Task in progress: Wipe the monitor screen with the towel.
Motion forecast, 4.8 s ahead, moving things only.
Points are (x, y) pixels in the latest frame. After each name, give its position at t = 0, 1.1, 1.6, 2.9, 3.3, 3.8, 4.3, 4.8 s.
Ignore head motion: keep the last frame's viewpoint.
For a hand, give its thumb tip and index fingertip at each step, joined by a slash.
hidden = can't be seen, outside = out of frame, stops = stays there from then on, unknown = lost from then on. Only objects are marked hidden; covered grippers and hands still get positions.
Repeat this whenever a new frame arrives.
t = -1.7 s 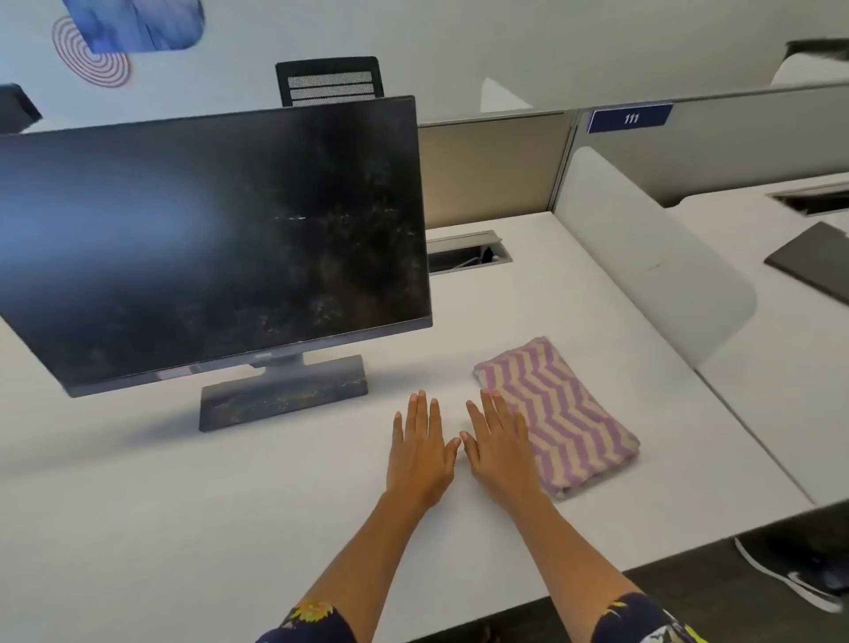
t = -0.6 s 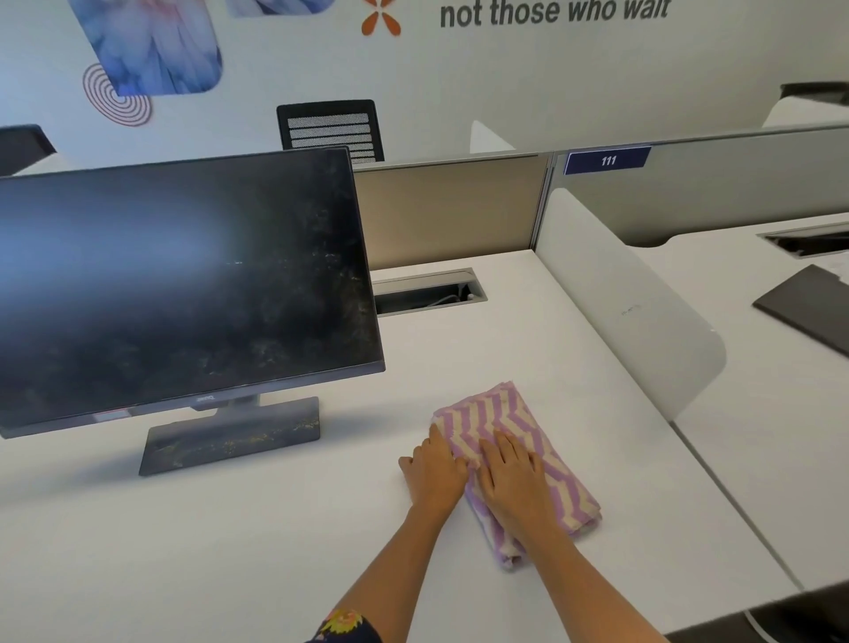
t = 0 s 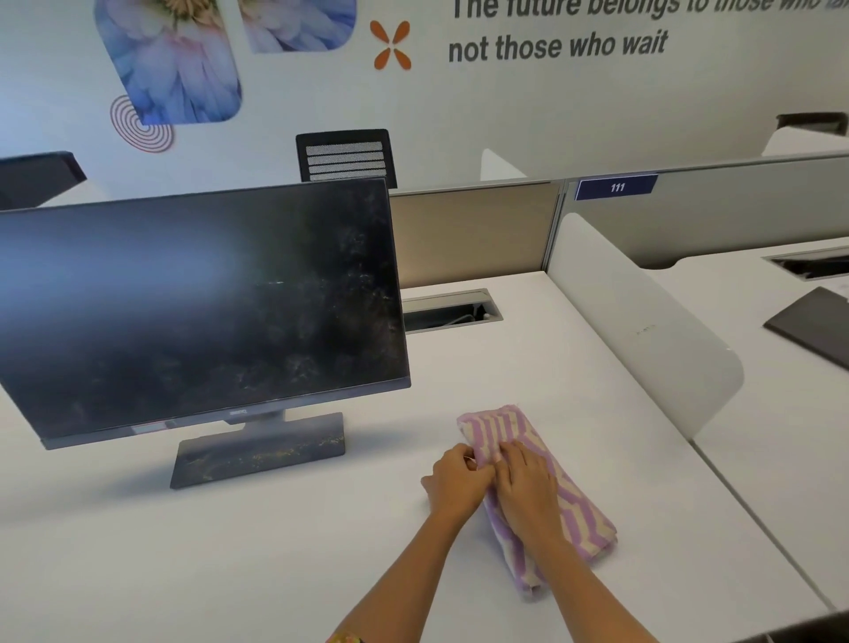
purple and white zigzag towel: (535, 497) (355, 402) (309, 277) (338, 242) (286, 247) (216, 254) (131, 264) (60, 274)
left hand: (487, 461)/(481, 464) (267, 357)/(279, 340) (130, 239)/(113, 195) (153, 220)/(135, 186) (146, 220)/(131, 184) outside outside outside
right hand: (499, 456)/(502, 444) (371, 344)/(382, 347) (299, 190)/(318, 199) (291, 170)/(311, 179) (226, 178)/(251, 181) (146, 182)/(182, 190) (56, 193)/(103, 197) outside/(27, 205)

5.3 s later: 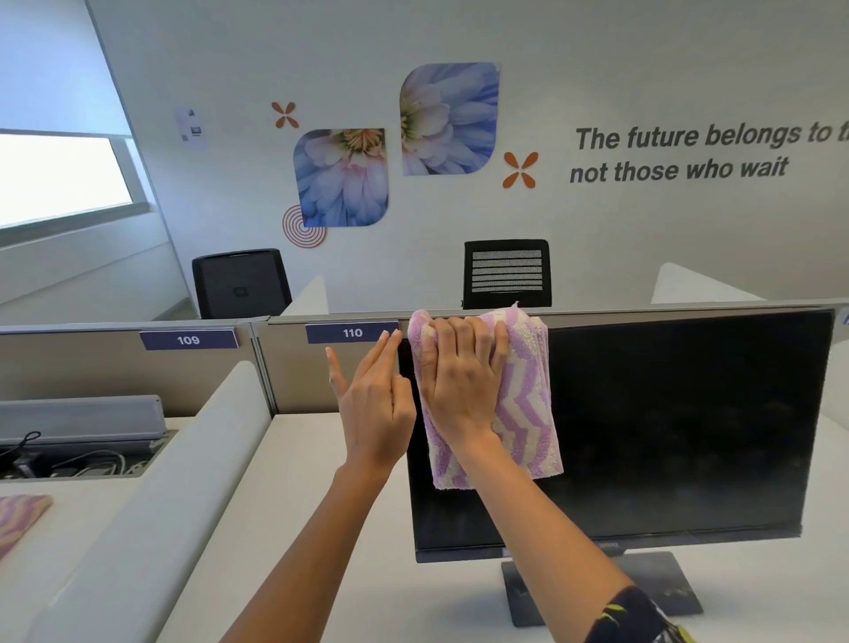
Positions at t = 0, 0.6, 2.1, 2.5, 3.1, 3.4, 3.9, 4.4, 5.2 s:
purple and white zigzag towel: (487, 398) (481, 396) (495, 392) (495, 392) (569, 394) (618, 390) (712, 388) (782, 387) (814, 445)
left hand: (395, 368)/(399, 332) (390, 366)/(400, 333) (395, 366)/(404, 330) (392, 362)/(403, 328) (458, 370)/(440, 319) (520, 357)/(503, 312) (632, 348)/(613, 305) (707, 343)/(682, 300) (716, 347)/(691, 311)
right hand: (432, 335)/(442, 324) (418, 359)/(425, 320) (421, 349)/(422, 316) (429, 347)/(431, 321) (509, 343)/(510, 317) (554, 341)/(555, 315) (653, 335)/(650, 313) (718, 334)/(716, 312) (746, 405)/(775, 369)

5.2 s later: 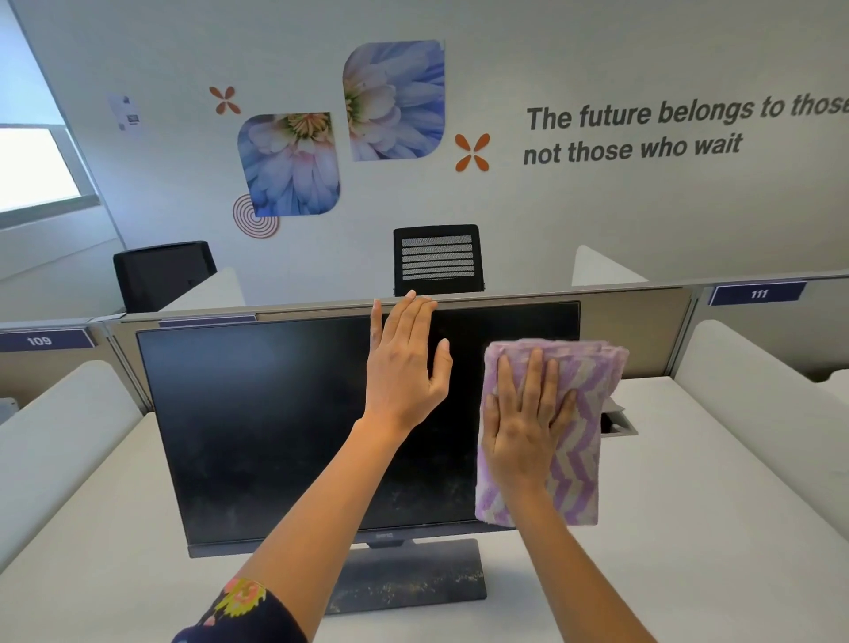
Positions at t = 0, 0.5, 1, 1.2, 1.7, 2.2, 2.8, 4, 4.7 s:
purple and white zigzag towel: (545, 432) (554, 448) (550, 371) (553, 377) (551, 447) (545, 503) (543, 512) (538, 427) (535, 439)
left hand: (443, 337)/(433, 300) (445, 341)/(432, 301) (452, 339)/(432, 301) (462, 332)/(444, 297) (491, 334)/(475, 296) (495, 336)/(478, 297) (485, 338)/(474, 298) (481, 333)/(475, 298) (479, 332)/(475, 297)
right hand: (496, 394)/(521, 357) (498, 417)/(514, 373) (518, 322)/(537, 287) (522, 327)/(543, 294) (530, 397)/(558, 371) (524, 457)/(553, 430) (517, 462)/(548, 435) (457, 412)/(479, 366) (465, 421)/(485, 378)

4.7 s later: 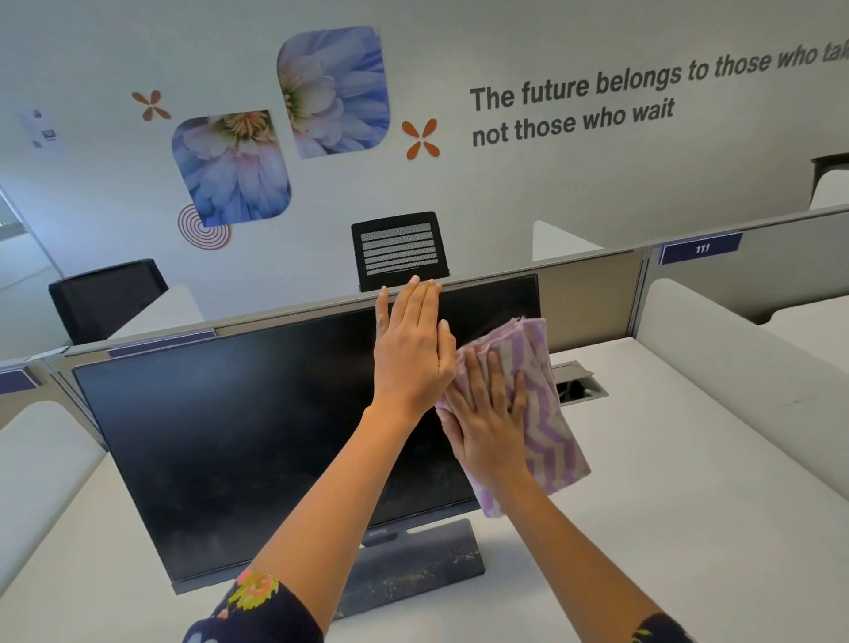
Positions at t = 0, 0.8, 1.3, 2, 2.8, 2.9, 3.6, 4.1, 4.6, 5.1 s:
purple and white zigzag towel: (511, 415) (529, 401) (501, 420) (488, 422) (522, 480) (534, 464) (532, 460) (499, 462) (526, 419) (507, 442)
left hand: (443, 317)/(435, 283) (441, 319)/(433, 283) (405, 327)/(401, 288) (398, 350)/(379, 302) (401, 346)/(381, 302) (400, 346)/(379, 301) (397, 346)/(380, 302) (398, 347)/(380, 302) (391, 350)/(379, 303) (348, 352)/(352, 298)
right hand: (441, 407)/(456, 362) (467, 383)/(480, 337) (437, 414)/(444, 370) (426, 415)/(436, 372) (470, 472)/(480, 428) (485, 449)/(504, 406) (486, 437)/(503, 396) (442, 455)/(451, 413) (479, 385)/(499, 346) (454, 431)/(461, 387)

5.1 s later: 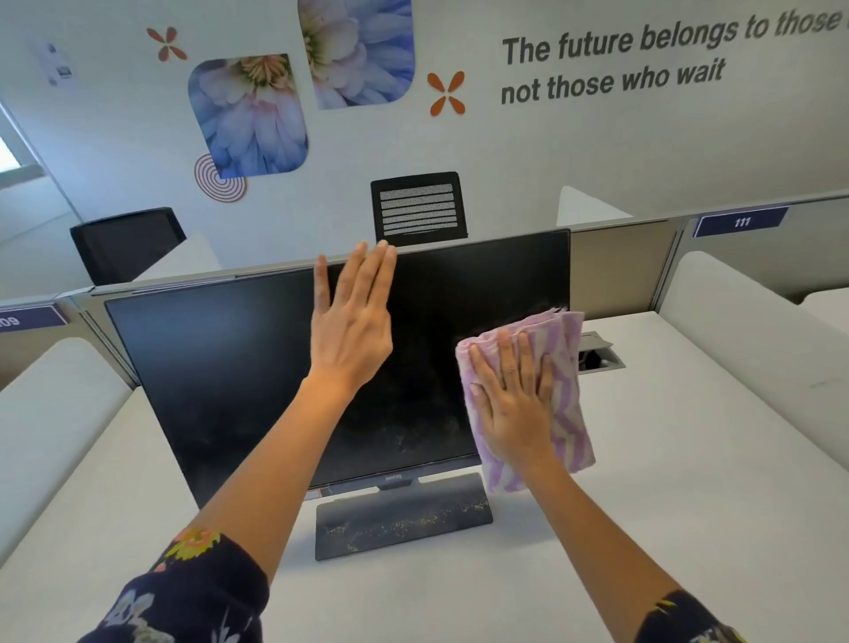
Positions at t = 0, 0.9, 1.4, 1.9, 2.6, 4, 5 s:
purple and white zigzag towel: (527, 400) (475, 397) (409, 376) (413, 336) (405, 347) (414, 336) (322, 394)
black computer monitor: (367, 367) (363, 373) (341, 378) (336, 383) (343, 380) (359, 378) (357, 375)
left hand: (374, 300)/(381, 246) (301, 292)/(295, 258) (298, 295)/(292, 257) (299, 297)/(292, 257) (299, 299)/(291, 257) (298, 299)/(291, 260) (188, 336)/(173, 286)
right hand: (474, 387)/(484, 344) (428, 367)/(441, 327) (357, 356)/(365, 312) (371, 296)/(397, 258) (354, 314)/(371, 270) (366, 296)/(386, 251) (256, 393)/(248, 347)

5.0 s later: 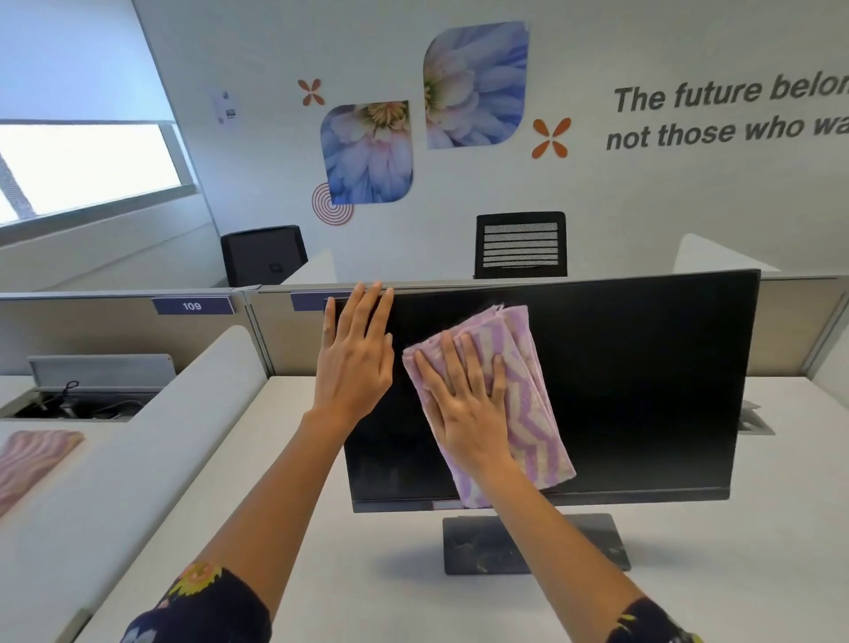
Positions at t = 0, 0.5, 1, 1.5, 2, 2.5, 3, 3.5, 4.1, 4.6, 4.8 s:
purple and white zigzag towel: (491, 404) (512, 365) (522, 445) (498, 384) (552, 387) (505, 424) (511, 360) (518, 381) (425, 408) (406, 371) (411, 416)
left hand: (387, 334)/(383, 290) (388, 341)/(379, 293) (386, 346)/(377, 294) (386, 348)/(375, 295) (392, 342)/(378, 295) (387, 343)/(376, 296) (390, 342)/(377, 295) (333, 327)/(334, 289) (319, 332)/(323, 298) (313, 329)/(321, 293) (316, 339)/(321, 306)
right hand: (430, 394)/(430, 351) (452, 337)/(462, 295) (465, 436)/(466, 392) (439, 375)/(442, 330) (505, 351)/(522, 310) (450, 417)/(447, 373) (457, 324)/(470, 282) (471, 343)/(483, 303) (373, 400)/(366, 357) (351, 350)/(346, 307) (356, 408)/(347, 363)

